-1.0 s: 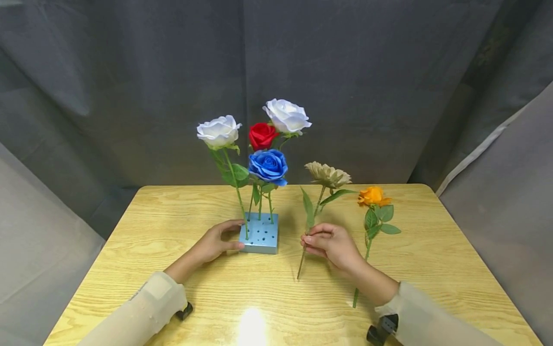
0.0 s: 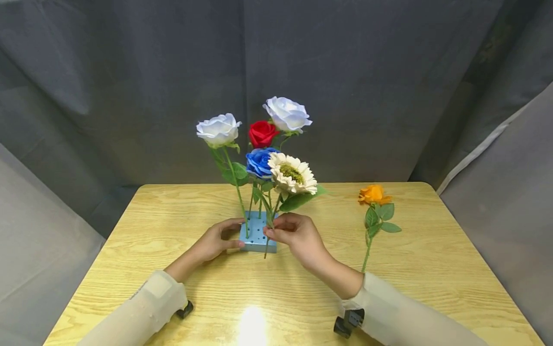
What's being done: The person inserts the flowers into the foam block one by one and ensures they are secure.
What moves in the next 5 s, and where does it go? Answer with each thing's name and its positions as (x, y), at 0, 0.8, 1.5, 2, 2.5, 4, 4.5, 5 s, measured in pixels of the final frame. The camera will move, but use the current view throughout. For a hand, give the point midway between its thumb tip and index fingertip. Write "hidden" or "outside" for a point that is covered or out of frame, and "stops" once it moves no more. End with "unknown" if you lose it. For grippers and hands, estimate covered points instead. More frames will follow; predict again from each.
cream artificial sunflower: (283, 193) (271, 186) (268, 188) (265, 189) (266, 189) (256, 191) (250, 197) (251, 198)
right hand: (277, 229) (268, 216) (266, 215) (264, 216) (265, 219) (263, 226) (263, 231) (263, 231)

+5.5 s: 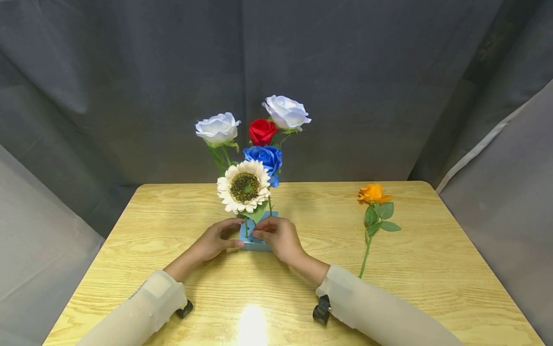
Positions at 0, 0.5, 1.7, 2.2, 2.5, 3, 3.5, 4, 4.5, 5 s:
orange artificial rose: (372, 225) (372, 225) (372, 225) (372, 225) (372, 225) (372, 225) (372, 226) (371, 227) (364, 227) (360, 227)
right hand: (262, 230) (273, 229) (340, 231) (361, 237) (370, 240) (375, 247) stops

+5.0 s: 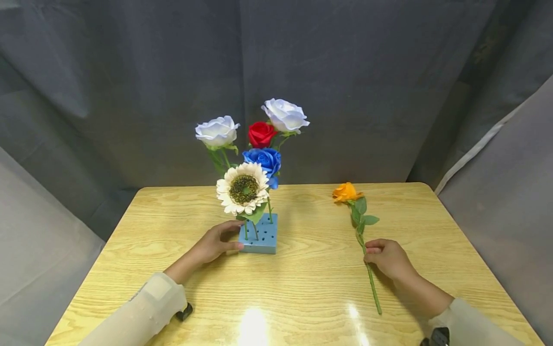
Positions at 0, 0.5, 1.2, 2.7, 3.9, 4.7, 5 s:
orange artificial rose: (359, 228) (356, 224) (363, 214) (328, 191) (289, 176) (282, 174) (282, 172)
right hand: (371, 249) (367, 246) (366, 238) (329, 224) (289, 207) (283, 202) (283, 199)

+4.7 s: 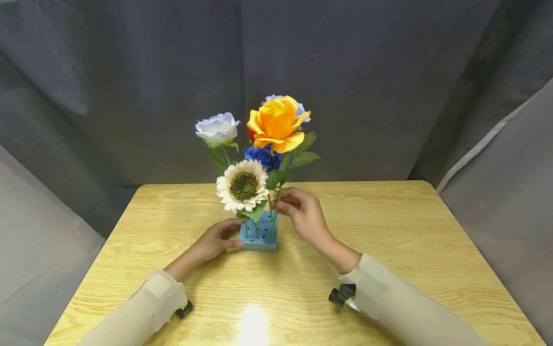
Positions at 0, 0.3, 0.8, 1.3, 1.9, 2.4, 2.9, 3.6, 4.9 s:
orange artificial rose: (283, 172) (282, 170) (282, 171) (280, 176) (279, 177) (279, 178) (277, 180) (276, 185) (278, 186)
right hand: (283, 200) (284, 197) (284, 199) (283, 203) (283, 206) (281, 210) (279, 211) (279, 215) (280, 218)

